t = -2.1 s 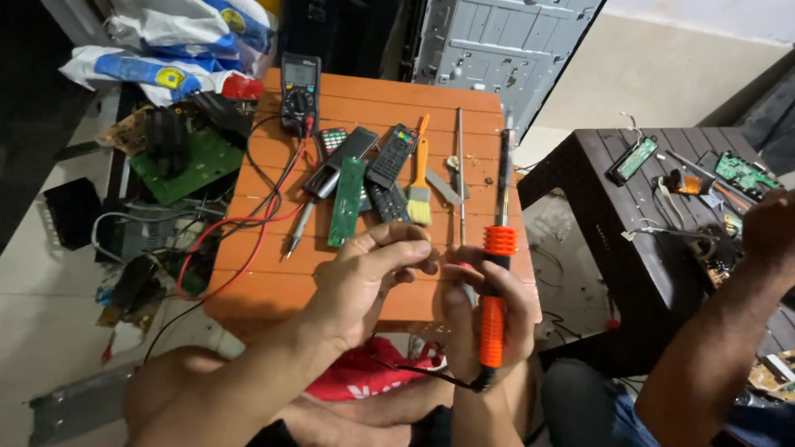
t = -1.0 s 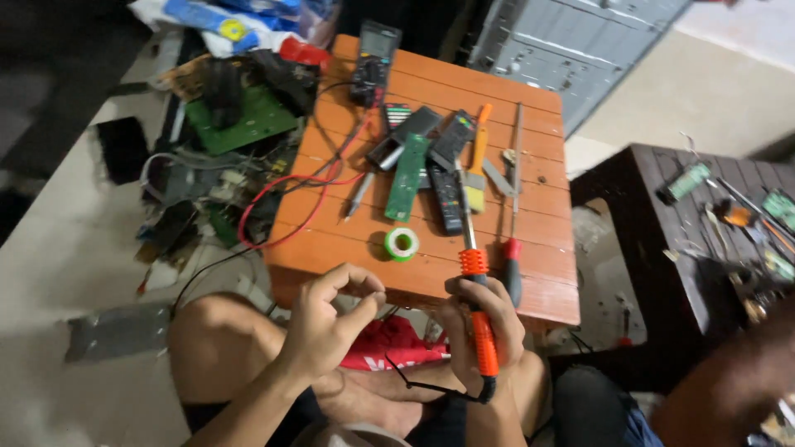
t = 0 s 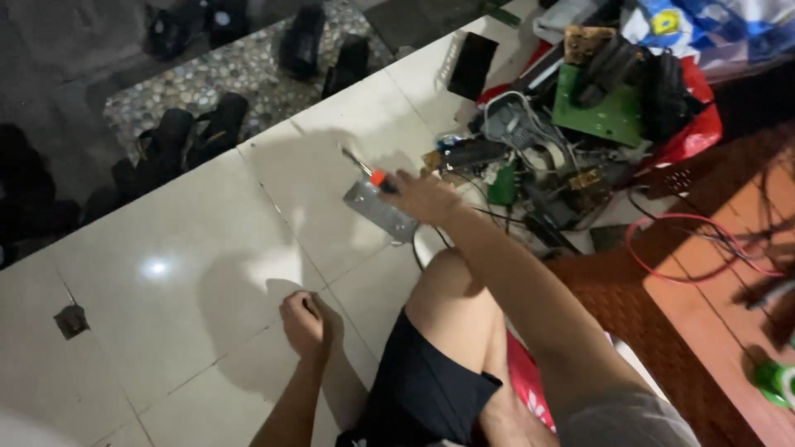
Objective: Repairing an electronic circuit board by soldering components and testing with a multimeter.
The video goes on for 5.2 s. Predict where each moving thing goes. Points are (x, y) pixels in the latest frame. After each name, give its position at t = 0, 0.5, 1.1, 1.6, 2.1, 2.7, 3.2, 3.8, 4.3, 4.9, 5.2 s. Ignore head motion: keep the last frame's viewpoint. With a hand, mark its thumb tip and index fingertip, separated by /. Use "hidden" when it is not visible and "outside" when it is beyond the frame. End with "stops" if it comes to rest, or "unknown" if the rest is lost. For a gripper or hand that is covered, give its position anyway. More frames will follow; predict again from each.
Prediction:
orange soldering iron: (383, 181) (375, 202) (361, 181) stops
short thin copper wire: hidden hidden hidden hidden outside (612, 374) (609, 369) hidden hidden (604, 375) (598, 375)
left hand: (306, 301)/(309, 306) (306, 296)/(300, 291) (430, 349)/(430, 346) outside (546, 344)/(529, 331) (486, 252)/(475, 246) (465, 245)/(457, 245) (468, 246)/(460, 242) (461, 243)/(451, 239) stops
right hand: (409, 198)/(383, 194) (402, 211)/(388, 191) outside outside outside (611, 407)/(611, 404) (603, 403)/(602, 403) (599, 404)/(598, 401) (600, 406)/(601, 406) (594, 406)/(597, 404) (591, 406)/(593, 401)

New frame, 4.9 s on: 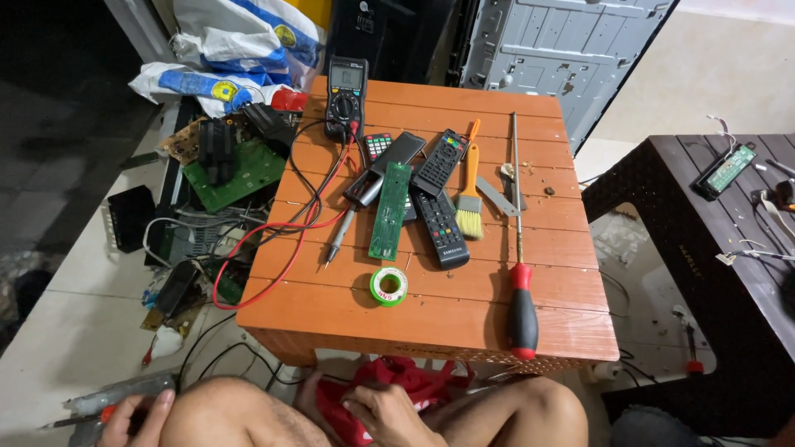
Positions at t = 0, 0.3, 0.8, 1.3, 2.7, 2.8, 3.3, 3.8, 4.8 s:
flat metal cutter blade: (496, 196) (496, 196) (496, 196) (496, 196) (496, 196) (496, 196) (481, 246) (460, 318) (431, 332)
long red and black screwdriver: (518, 238) (518, 238) (518, 238) (518, 238) (541, 251) (538, 245) (526, 262) stops
left hand: (167, 404)/(163, 401) (166, 405)/(161, 401) (162, 407)/(160, 401) (347, 434)/(343, 396) (389, 382)/(383, 377) (391, 385)/(386, 379) (400, 386)/(394, 383) (417, 367)/(412, 371) (407, 363)/(411, 363)
right hand: (351, 412)/(352, 408) (352, 414)/(351, 408) (350, 417)/(348, 411) (362, 436)/(357, 423) (538, 296)/(545, 284) (545, 273)/(547, 261) (498, 203)/(513, 201) (481, 353)/(479, 339) (443, 358)/(453, 363)

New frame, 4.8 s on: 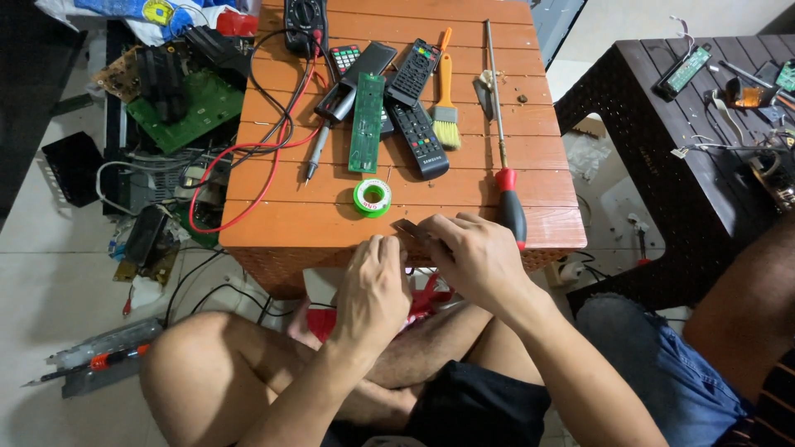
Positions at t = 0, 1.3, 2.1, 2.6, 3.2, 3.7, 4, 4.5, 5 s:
flat metal cutter blade: (416, 232) (435, 220) (416, 231) (415, 230) (414, 229) (419, 227) (422, 221) (424, 230) (419, 228)
left hand: (397, 252)/(401, 252) (378, 262)/(375, 261) (405, 255)/(397, 244) (382, 249)/(399, 250) (410, 243)/(404, 242) (398, 250)/(394, 251) (391, 237)/(390, 237) (419, 234)/(412, 233) (413, 236)/(407, 234)
right hand: (430, 241)/(440, 243) (445, 236)/(447, 217) (426, 250)/(429, 235) (431, 249)/(423, 228) (427, 248)/(422, 230) (431, 242)/(424, 226) (437, 236)/(434, 210) (433, 242)/(437, 236) (425, 235)/(440, 233)

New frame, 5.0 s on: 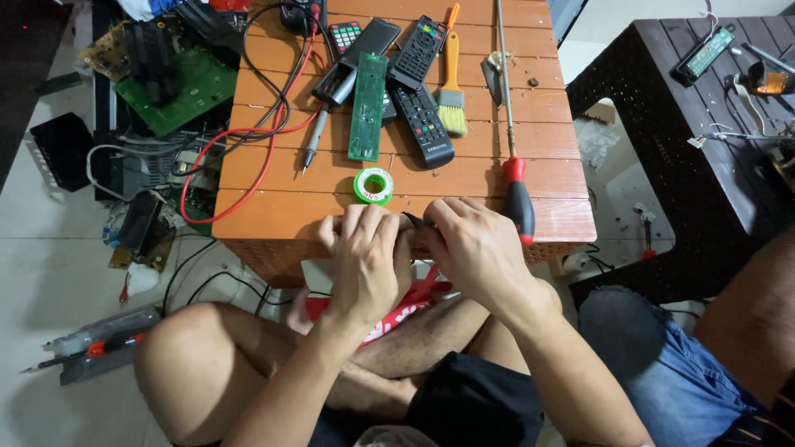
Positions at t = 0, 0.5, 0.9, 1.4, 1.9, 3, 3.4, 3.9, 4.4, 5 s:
flat metal cutter blade: (417, 222) (413, 219) (415, 220) (415, 220) (430, 218) (410, 223) (413, 224) (449, 199) (412, 226) (411, 220)
short thin copper wire: hidden hidden hidden (380, 258) hidden hidden (406, 245) hidden hidden hidden
left hand: (411, 230)/(405, 229) (408, 236)/(403, 236) (409, 243)/(402, 243) (390, 258)/(388, 260) (410, 231)/(402, 230) (407, 244)/(401, 241) (403, 260)/(398, 259) (400, 239)/(396, 238) (412, 231)/(403, 230) (401, 242)/(395, 242)
right hand: (424, 230)/(440, 228) (423, 229)/(440, 229) (424, 227)/(439, 230) (428, 230)/(439, 230) (438, 228)/(441, 217) (416, 225)/(428, 223) (418, 224)/(429, 224) (453, 214)/(456, 208) (421, 232)/(428, 225) (420, 223)/(427, 222)

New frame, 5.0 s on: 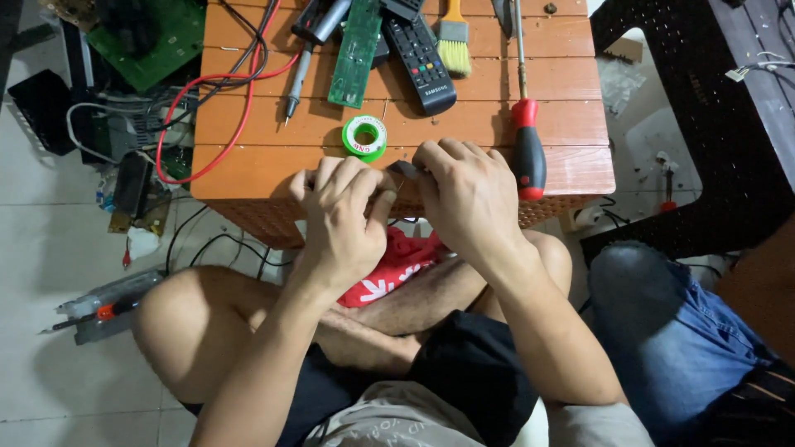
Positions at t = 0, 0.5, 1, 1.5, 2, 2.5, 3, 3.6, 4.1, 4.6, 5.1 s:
flat metal cutter blade: (407, 170) (408, 166) (411, 162) (411, 162) (411, 161) (432, 154) (412, 174) (420, 167) (454, 152) (440, 161) (437, 176)
left hand: (396, 193)/(389, 194) (394, 195)/(387, 195) (391, 200)/(386, 201) (389, 201)/(383, 205) (385, 205)/(385, 209) (388, 182)/(394, 187) (388, 172)/(394, 183) (379, 197)/(387, 200) (362, 214)/(374, 207) (371, 214)/(384, 212) (372, 212)/(374, 213)
right hand: (417, 173)/(424, 172) (417, 169)/(424, 165) (418, 167)/(425, 161) (419, 167)/(427, 162) (420, 165)/(428, 162) (440, 164)/(445, 157) (418, 177)/(429, 176) (430, 163)/(438, 168) (458, 183)/(441, 166) (423, 194)/(425, 173) (421, 198)/(427, 198)

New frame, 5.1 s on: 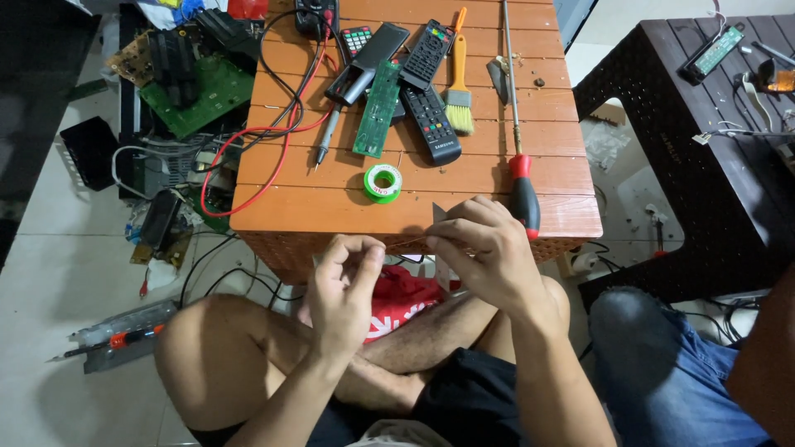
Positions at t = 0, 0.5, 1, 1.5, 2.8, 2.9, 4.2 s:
short thin copper wire: (407, 246) (417, 242) (417, 242) (410, 228) hidden hidden hidden
left hand: (383, 250)/(385, 251) (402, 243)/(400, 237) (396, 247)/(398, 251) (391, 237)/(391, 240) (385, 236)/(385, 230) stops
right hand: (427, 237)/(432, 238) (434, 243)/(437, 243) (440, 239)/(438, 243) (448, 221)/(441, 198) (420, 232)/(421, 224) (425, 227)/(424, 218) (413, 234)/(416, 226)

